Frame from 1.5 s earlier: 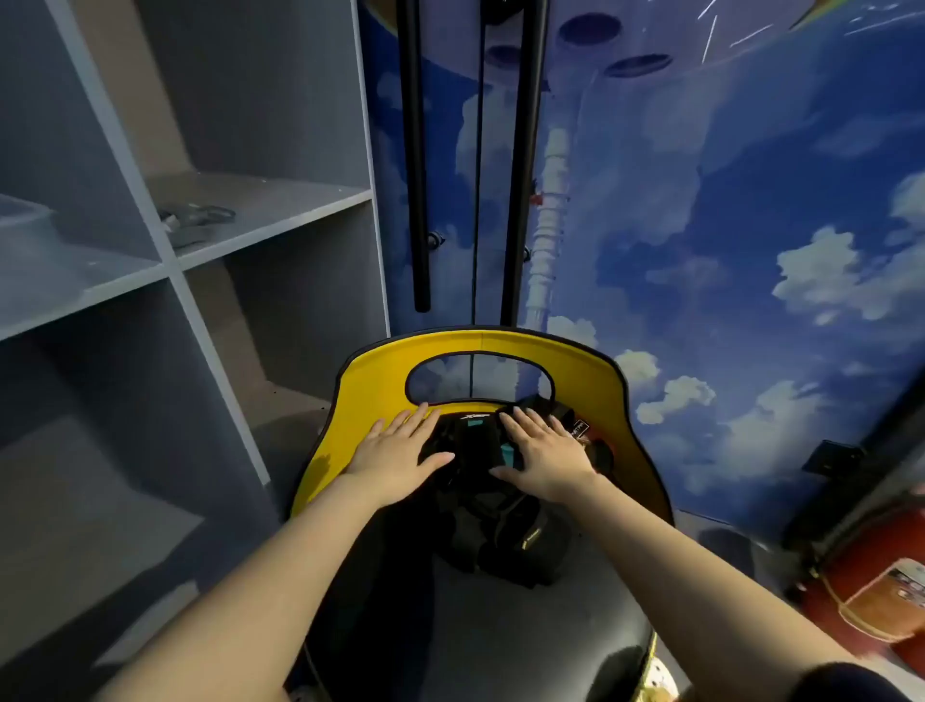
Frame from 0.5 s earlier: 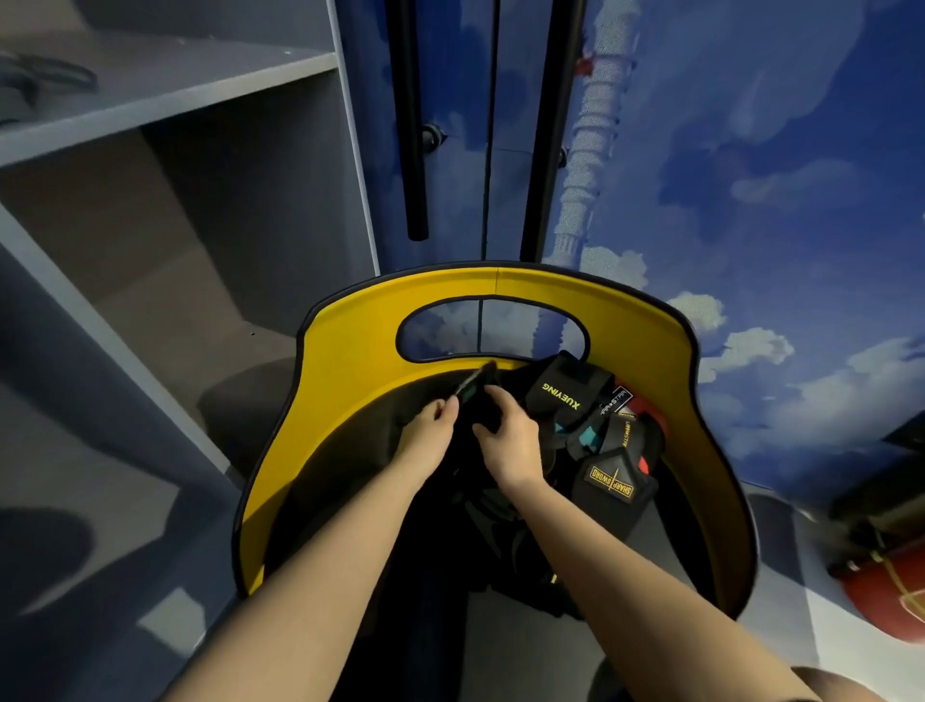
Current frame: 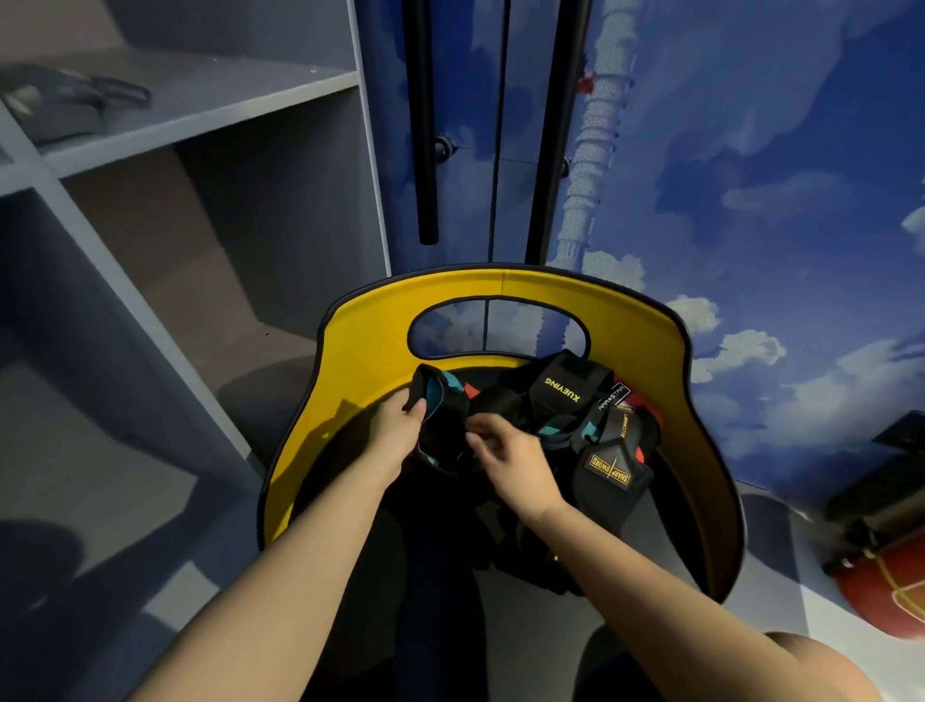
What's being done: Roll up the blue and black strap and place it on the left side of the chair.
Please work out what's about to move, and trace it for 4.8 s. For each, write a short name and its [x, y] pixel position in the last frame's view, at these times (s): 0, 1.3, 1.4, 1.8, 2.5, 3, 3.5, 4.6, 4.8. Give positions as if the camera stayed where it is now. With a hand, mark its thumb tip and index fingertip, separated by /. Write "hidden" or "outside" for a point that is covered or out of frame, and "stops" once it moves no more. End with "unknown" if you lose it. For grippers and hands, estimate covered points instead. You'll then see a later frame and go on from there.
black strap with blue stripe: [442, 414] [428, 476] [428, 477] [436, 525] [435, 546] [427, 590] [435, 614] [425, 511] [430, 506]
left hand: [421, 401]/[410, 392] [383, 446]/[394, 434] [378, 451]/[388, 443] [395, 534]/[379, 507] [458, 443]/[447, 420] [464, 524]/[470, 504] [355, 543]/[329, 541] [397, 411]/[393, 402] [399, 417]/[396, 406]
right hand: [464, 434]/[465, 414] [514, 448]/[512, 445] [508, 442]/[521, 447] [506, 458]/[505, 445] [496, 445]/[496, 443] [465, 512]/[472, 503] [474, 506]/[521, 523] [442, 391]/[442, 390] [442, 377]/[444, 371]

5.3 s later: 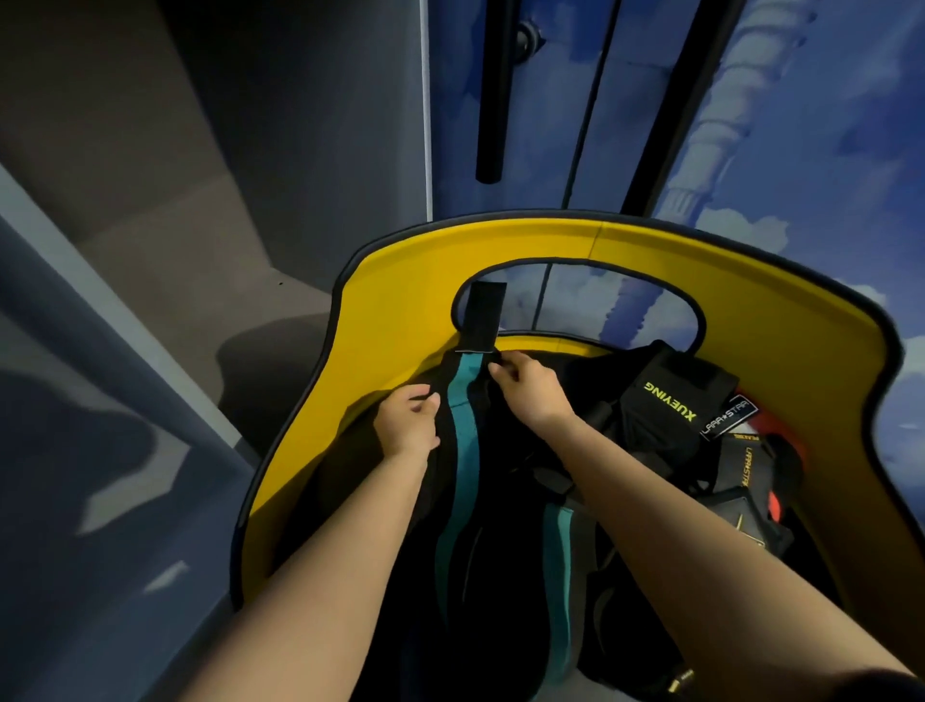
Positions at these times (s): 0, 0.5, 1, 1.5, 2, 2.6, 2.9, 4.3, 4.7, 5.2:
black strap with blue stripe: [477, 528] [473, 558] [497, 555] [500, 562] [500, 521] [513, 610] [511, 672] [464, 650] stops
red strap with white stripe: [554, 424] [554, 424] [554, 424] [554, 424] [554, 424] [554, 424] [554, 424] [602, 396] [615, 391] [619, 372]
bunch of black straps with yellow logos: [691, 470] [708, 491] [732, 503] [727, 512] [727, 512] [727, 512] [727, 512] [727, 512] [727, 512] [739, 536]
left hand: [431, 397]/[425, 386] [442, 410]/[421, 391] [480, 406]/[461, 389] [462, 523]/[443, 556] [463, 431]/[442, 411] [504, 577]/[505, 537] [488, 596]/[443, 550] [561, 388]/[551, 360] [571, 364]/[568, 372] [548, 314]/[552, 307]
right hand: [494, 362]/[496, 355] [527, 455]/[521, 402] [575, 427]/[577, 384] [520, 522]/[533, 528] [493, 536]/[491, 503] [525, 598]/[509, 572] outside [578, 450]/[585, 397] [590, 475]/[595, 435] [618, 530]/[621, 477]

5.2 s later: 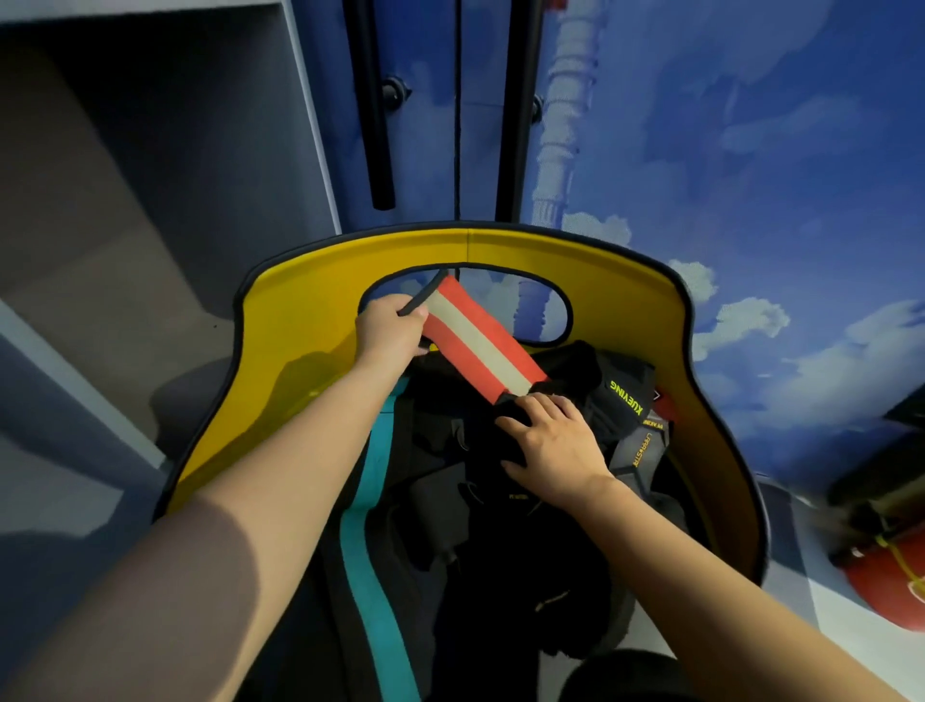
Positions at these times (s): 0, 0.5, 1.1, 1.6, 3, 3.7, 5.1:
red strap with white stripe: [477, 342] [458, 353] [429, 411] [432, 474] [406, 426] [433, 470] [385, 499]
bunch of black straps with yellow logos: [593, 463] [579, 495] [579, 495] [579, 495] [582, 482] [597, 472] [597, 472]
left hand: [420, 304]/[426, 299] [407, 333]/[406, 321] [372, 424]/[389, 423] [484, 366]/[464, 392] [426, 363]/[433, 336] [413, 375]/[458, 428] [377, 396]/[373, 356]
right hand: [510, 483]/[510, 438] [511, 390]/[498, 432] [455, 404]/[463, 404] [451, 433]/[455, 398] [515, 423]/[523, 413] [482, 368]/[439, 399] [409, 386]/[408, 368]

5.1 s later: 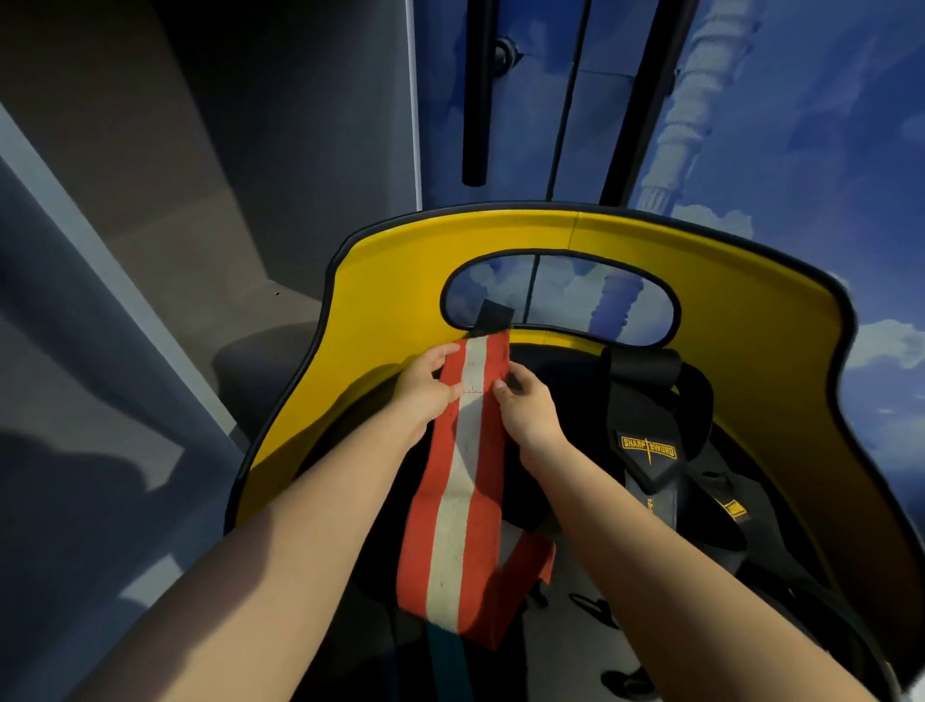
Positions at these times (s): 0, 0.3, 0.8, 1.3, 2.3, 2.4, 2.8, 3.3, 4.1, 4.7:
red strap with white stripe: [460, 499] [451, 479] [453, 481] [450, 481] [463, 554] [459, 576] [448, 605] [454, 580] [499, 475] [496, 471]
left hand: [459, 387]/[456, 342] [453, 374]/[460, 330] [455, 380]/[459, 339] [434, 426]/[411, 411] [417, 527]/[411, 488] [414, 559]/[404, 513] [400, 583]/[380, 539] [446, 498]/[431, 495] [492, 412]/[480, 396] [473, 494]/[458, 431]
right hand: [496, 380]/[493, 360] [489, 365]/[496, 334] [496, 359]/[510, 321] [473, 416]/[475, 401] [465, 575]/[466, 560] [465, 598]/[468, 588] [503, 618]/[505, 590] [512, 527]/[516, 473] [525, 462]/[530, 419] [498, 490]/[512, 441]

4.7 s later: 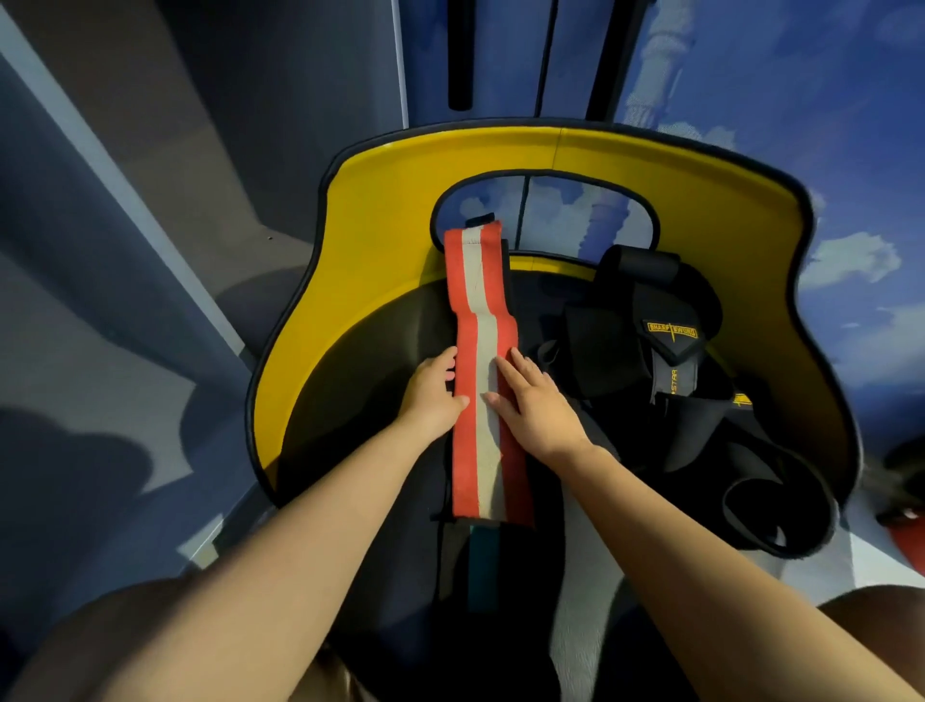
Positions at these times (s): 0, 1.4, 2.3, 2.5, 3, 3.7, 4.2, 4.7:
black strap with blue stripe: [484, 572] [485, 605] [502, 613] [503, 616] [500, 620] [502, 622] [496, 606] [492, 600]
red strap with white stripe: [486, 376] [487, 450] [491, 460] [491, 462] [491, 465] [489, 467] [485, 456] [484, 452]
left hand: [465, 397]/[450, 344] [478, 645]/[480, 579] [486, 643]/[475, 585] [487, 648]/[477, 587] [493, 655]/[493, 593] [495, 647]/[482, 616] [487, 626]/[483, 616] [480, 597]/[469, 612]
right hand: [487, 390]/[500, 350] [509, 633]/[487, 589] [574, 648]/[528, 610] [580, 655]/[530, 616] [582, 655]/[535, 629] [529, 680]/[525, 639] [524, 630]/[512, 606] [513, 627]/[508, 602]

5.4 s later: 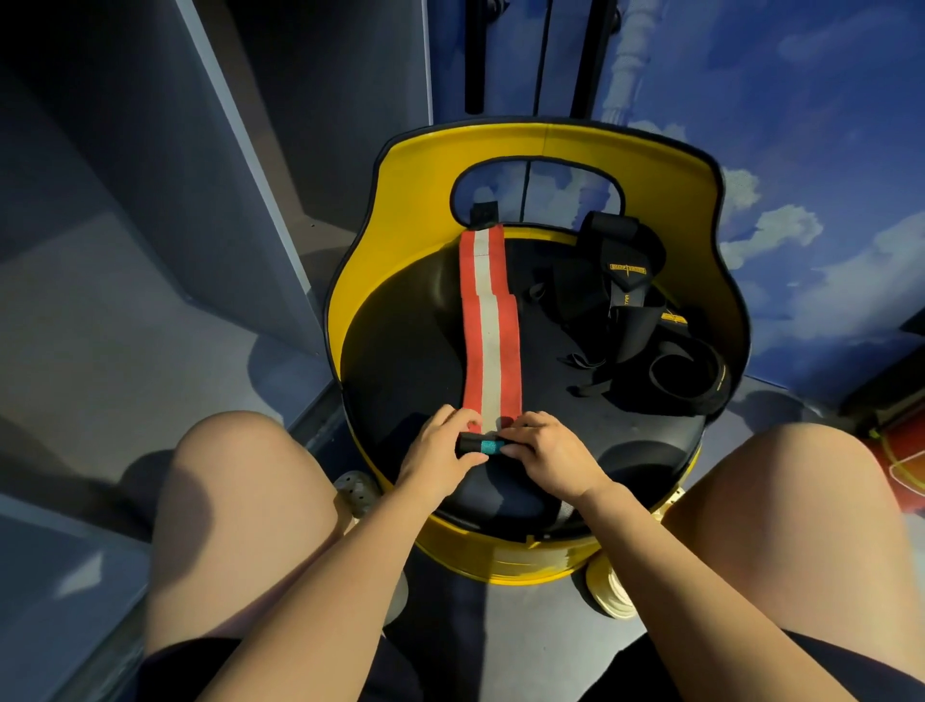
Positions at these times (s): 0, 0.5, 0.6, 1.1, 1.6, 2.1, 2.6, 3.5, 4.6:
black strap with blue stripe: [488, 446] [492, 434] [492, 432] [493, 423] [496, 418] [494, 435] [493, 436] [494, 419] [494, 429]
left hand: [485, 451]/[481, 427] [480, 429]/[476, 422] [478, 424]/[475, 419] [475, 414]/[476, 402] [480, 422]/[480, 400] [478, 427]/[475, 415] [476, 418]/[472, 422] [483, 429]/[483, 398] [480, 424]/[481, 408]
right hand: [503, 443]/[494, 423] [508, 440]/[504, 416] [509, 448]/[504, 415] [508, 433]/[506, 407] [511, 418]/[509, 403] [511, 419]/[511, 427] [504, 448]/[507, 420] [503, 428]/[510, 401] [510, 417]/[508, 413]

